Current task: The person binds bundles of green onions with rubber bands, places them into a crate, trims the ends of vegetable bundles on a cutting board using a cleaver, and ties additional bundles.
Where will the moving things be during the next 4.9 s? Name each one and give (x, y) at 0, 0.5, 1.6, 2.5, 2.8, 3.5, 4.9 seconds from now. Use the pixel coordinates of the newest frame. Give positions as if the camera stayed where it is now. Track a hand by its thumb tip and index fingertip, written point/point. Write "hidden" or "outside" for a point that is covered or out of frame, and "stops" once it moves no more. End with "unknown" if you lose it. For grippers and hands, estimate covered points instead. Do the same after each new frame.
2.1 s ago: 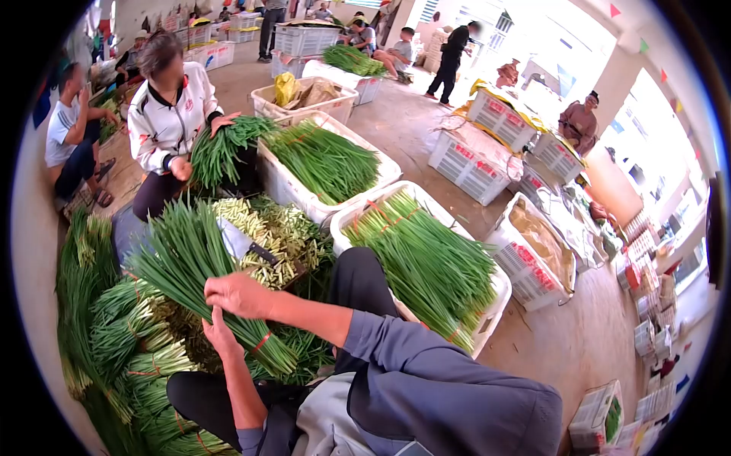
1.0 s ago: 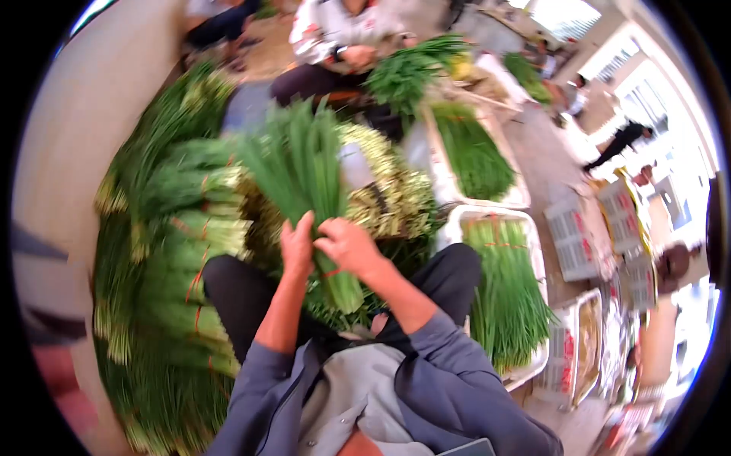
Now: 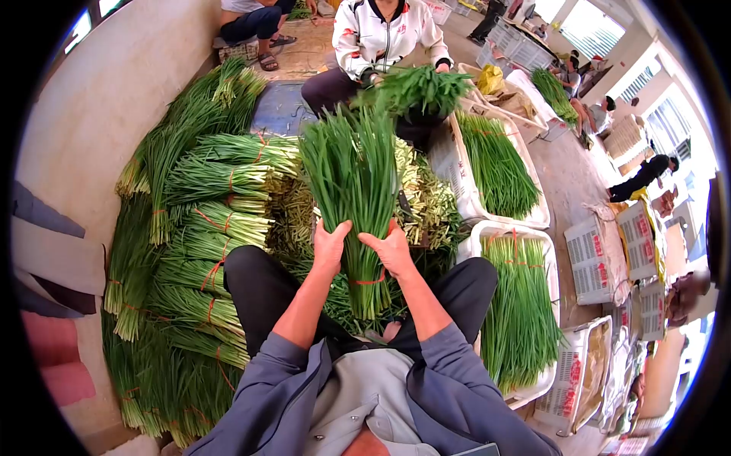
green onion bundle with red band: (359, 205) (357, 210) (350, 211) (336, 216) (342, 212) (346, 203) (352, 197)
left hand: (348, 221)/(340, 212) (339, 221)/(340, 216) (337, 220)/(336, 216) (333, 222)/(330, 214) (333, 224)/(336, 216) (349, 232)/(342, 216) (352, 236)/(348, 217)
right hand: (361, 236)/(368, 218) (370, 231)/(377, 214) (354, 212)/(352, 213) (352, 230)/(357, 219) (362, 230)/(366, 218) (345, 178)/(346, 166) (338, 153)/(341, 159)

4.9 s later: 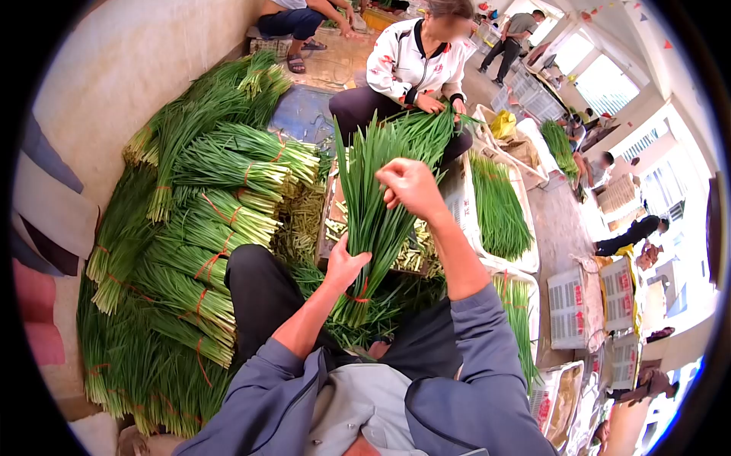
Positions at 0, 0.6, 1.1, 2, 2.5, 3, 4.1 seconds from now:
green onion bundle with red band: (375, 217) (375, 214) (379, 222) (370, 215) (382, 232) (383, 233) (362, 230)
left hand: (369, 254)/(367, 235) (368, 253)/(365, 235) (369, 254)/(365, 232) (364, 252)/(360, 234) (372, 239)/(369, 227) (366, 244)/(365, 235) (349, 234)/(350, 229)
right hand: (380, 174)/(379, 180) (440, 268)/(434, 271) (360, 179)/(363, 182) (423, 231)/(419, 231) (386, 248)/(397, 235) (400, 252)/(407, 239) (411, 271)/(411, 267)

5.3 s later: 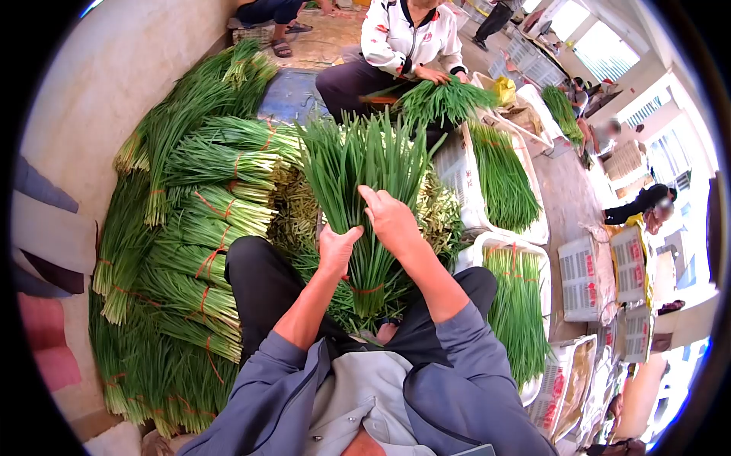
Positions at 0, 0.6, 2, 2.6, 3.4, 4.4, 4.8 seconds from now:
green onion bundle with red band: (363, 205) (361, 206) (370, 214) (365, 207) (360, 208) (330, 214) (326, 210)
left hand: (361, 228)/(353, 213) (355, 228)/(350, 212) (363, 231)/(354, 214) (362, 230)/(355, 213) (355, 225)/(348, 210) (322, 211)/(324, 210) (309, 205)/(314, 202)
right hand: (366, 209)/(366, 199) (397, 187)/(396, 189) (354, 177)/(352, 183) (404, 147)/(404, 154) (462, 151)/(456, 159) (413, 239)/(410, 237) (418, 247)/(424, 235)

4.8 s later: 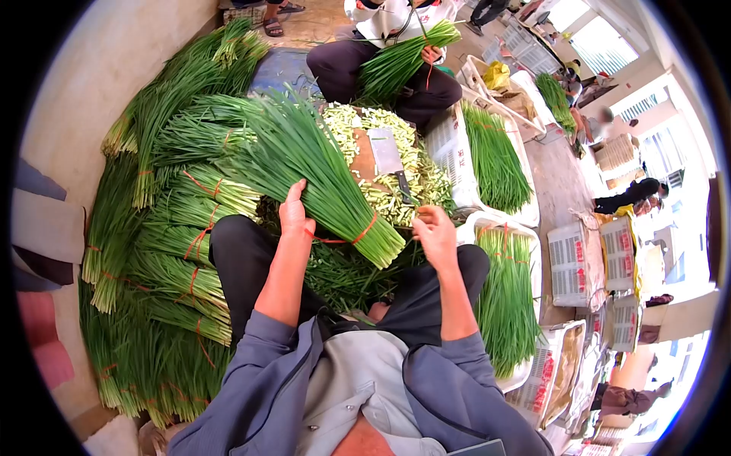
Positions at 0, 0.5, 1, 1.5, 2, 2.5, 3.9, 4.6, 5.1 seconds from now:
green onion bundle with red band: (318, 185) (315, 181) (319, 178) (321, 185) (300, 169) (350, 211) (467, 318) (479, 310) (479, 310)
left hand: (300, 180)/(305, 177) (308, 182)/(309, 181) (305, 182)/(307, 180) (307, 187)/(305, 186) (272, 169)/(282, 162) (346, 184)/(359, 184) (465, 235)/(460, 216) (246, 211)/(243, 194) (447, 250)/(453, 229)
right hand: (412, 222)/(418, 211) (353, 225)/(362, 220) (344, 262)/(345, 255) (364, 201)/(371, 203) (416, 264)/(411, 241) (393, 261)/(382, 249) (474, 368)/(498, 347) (515, 285)/(514, 285) (506, 280)/(503, 279)

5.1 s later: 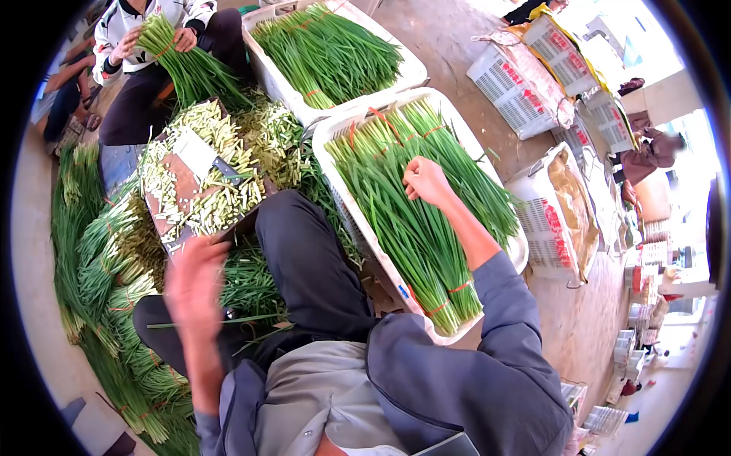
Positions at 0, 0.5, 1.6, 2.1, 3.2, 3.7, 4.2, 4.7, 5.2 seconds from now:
green onion bundle with red band: hidden hidden hidden hidden hidden outside (269, 417) (267, 424) (99, 424)
left hand: (217, 265)/(208, 235) (432, 264)/(439, 225) (429, 263)/(438, 223) (429, 263)/(438, 222) (425, 257)/(439, 221) (165, 398)/(158, 395) (279, 437)/(286, 430) (269, 448)/outside (130, 440)/(108, 442)
right hand: (406, 177)/(404, 177) (432, 135)/(426, 131) (396, 164)/(393, 164) (384, 151)/(382, 153) (542, 30)/(536, 13) (223, 300)/(201, 294) (251, 313)/(234, 296) (219, 328)/(213, 308) (211, 177)/(213, 168)

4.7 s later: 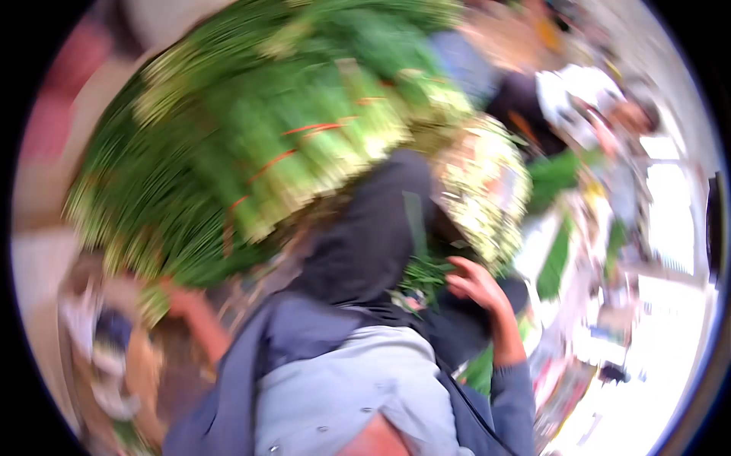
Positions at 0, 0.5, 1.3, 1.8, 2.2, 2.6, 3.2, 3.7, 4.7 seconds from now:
green onion bundle with red band: (206, 271) (334, 43) (526, 175) (529, 179) (528, 177) (511, 169) (504, 162) (502, 160) (512, 170)
cleaver with black handle: (505, 193) (505, 193) (526, 228) (523, 227) (527, 225) (530, 198) (509, 194) (505, 189) (503, 201)
left hand: (170, 278)/(156, 278) (246, 102)/(233, 26) (502, 188)/(511, 155) (499, 192)/(519, 159) (503, 193)/(515, 156) (494, 192)/(498, 168) (493, 191)/(499, 168) (490, 191)/(496, 171) (484, 187)/(498, 160)
right hand: (451, 280)/(449, 261) (508, 222)/(510, 220) (529, 256)/(531, 252) (526, 255)/(527, 251) (531, 254)/(531, 251) (537, 231)/(539, 228) (520, 222)/(520, 222) (514, 213)/(513, 219) (507, 220)/(504, 224)

